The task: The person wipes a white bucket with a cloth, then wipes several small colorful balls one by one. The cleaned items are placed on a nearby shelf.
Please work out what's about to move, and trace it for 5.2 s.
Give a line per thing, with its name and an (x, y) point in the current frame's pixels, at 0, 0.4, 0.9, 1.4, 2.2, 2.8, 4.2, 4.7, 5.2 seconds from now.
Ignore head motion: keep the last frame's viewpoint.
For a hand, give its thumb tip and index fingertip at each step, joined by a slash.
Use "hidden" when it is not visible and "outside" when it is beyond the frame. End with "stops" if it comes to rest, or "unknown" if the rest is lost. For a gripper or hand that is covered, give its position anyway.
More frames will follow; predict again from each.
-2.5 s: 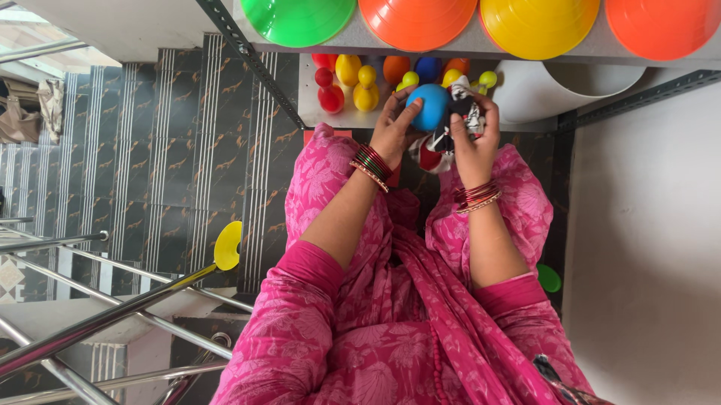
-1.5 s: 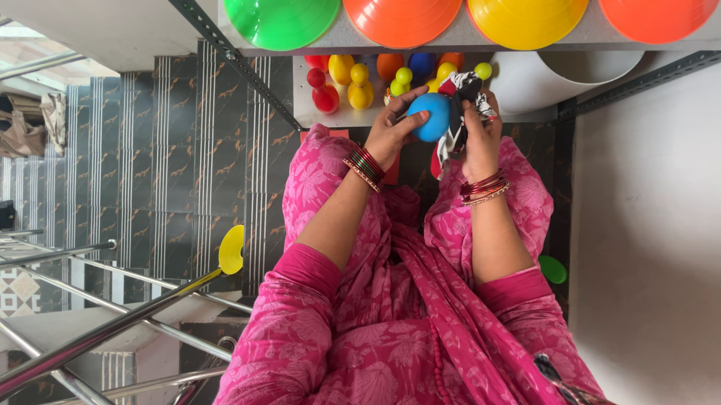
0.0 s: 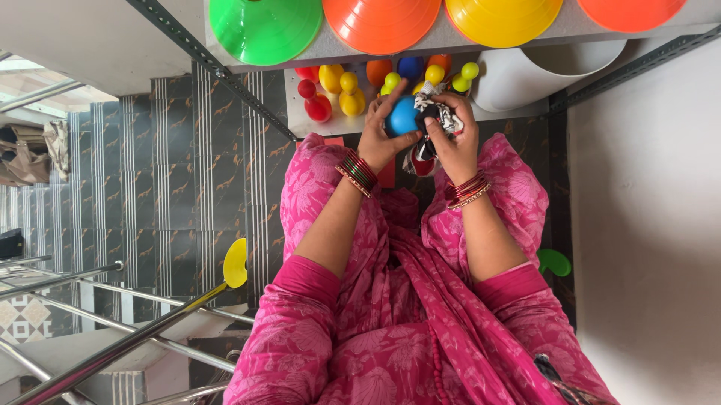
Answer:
light blue ball: (404, 115) (403, 116) (416, 112) (408, 111) (421, 107) (407, 108) (412, 114) (415, 127) (412, 124)
left hand: (421, 140)/(402, 82) (410, 142)/(409, 92) (420, 143)/(410, 89) (418, 138)/(401, 87) (420, 138)/(408, 86) (418, 129)/(405, 87) (418, 135)/(401, 94) (417, 131)/(405, 98) (421, 141)/(402, 90)
right hand: (428, 120)/(436, 100) (423, 131)/(428, 110) (442, 112)/(448, 97) (430, 122)/(436, 102) (447, 109)/(455, 94) (431, 125)/(437, 104) (444, 116)/(449, 98) stops

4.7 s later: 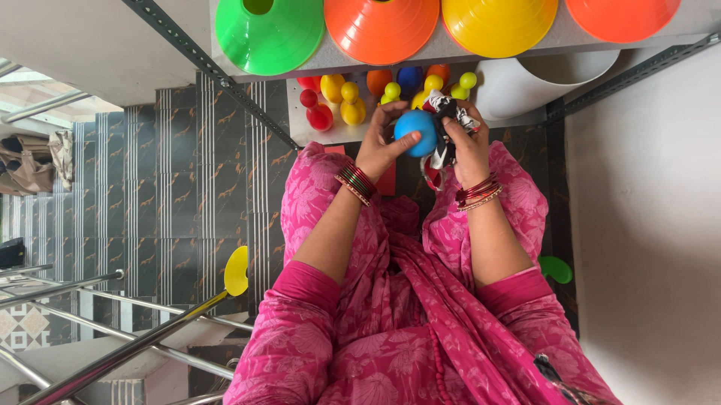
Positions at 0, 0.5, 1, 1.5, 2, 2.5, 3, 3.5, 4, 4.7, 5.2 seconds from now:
light blue ball: (416, 133) (413, 130) (409, 129) (399, 136) (382, 123) (402, 121) (407, 120) (399, 112) (406, 141) (430, 124) (500, 95)
black, white and red patterned cloth: (446, 130) (443, 132) (438, 134) (431, 142) (407, 138) (428, 138) (434, 139) (422, 141) (429, 138) (464, 161) (497, 149)
left hand: (418, 137)/(406, 104) (421, 147)/(402, 96) (425, 149)/(408, 106) (406, 133)/(398, 112) (383, 115)/(390, 110) (405, 128)/(398, 97) (402, 126)/(398, 101) (400, 125)/(385, 90) (411, 158)/(418, 109) (427, 142)/(409, 102) (481, 97)/(480, 82)
right hand: (446, 120)/(448, 104) (442, 119)/(445, 101) (438, 123)/(439, 108) (424, 135)/(427, 115) (407, 158)/(401, 139) (424, 140)/(428, 120) (431, 135)/(435, 115) (418, 145)/(421, 125) (427, 142)/(428, 124) (467, 129)/(459, 119) (518, 102)/(516, 97)

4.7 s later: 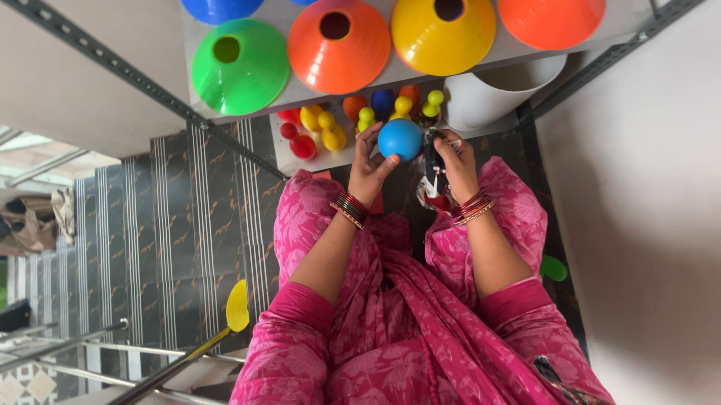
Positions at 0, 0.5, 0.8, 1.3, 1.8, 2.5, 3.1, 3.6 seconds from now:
light blue ball: (400, 141) (465, 107) (497, 85) (490, 82) (484, 80) hidden hidden hidden
black, white and red patterned cloth: (436, 171) (469, 156) (494, 129) (490, 119) (484, 146) (436, 182) (421, 189) (421, 172)
left hand: (398, 157)/(378, 124) (448, 110)/(446, 96) (484, 89)/(477, 76) (487, 95)/(485, 85) (437, 120)/(440, 115) (420, 145)/(417, 155) (427, 136)/(425, 130) (410, 132)/(398, 140)
right hand: (434, 142)/(426, 133) (480, 110)/(480, 106) (515, 85)/(512, 91) (511, 84)/(503, 87) (487, 110)/(486, 115) (443, 166)/(455, 168) (428, 167)/(426, 163) (422, 150)/(415, 140)

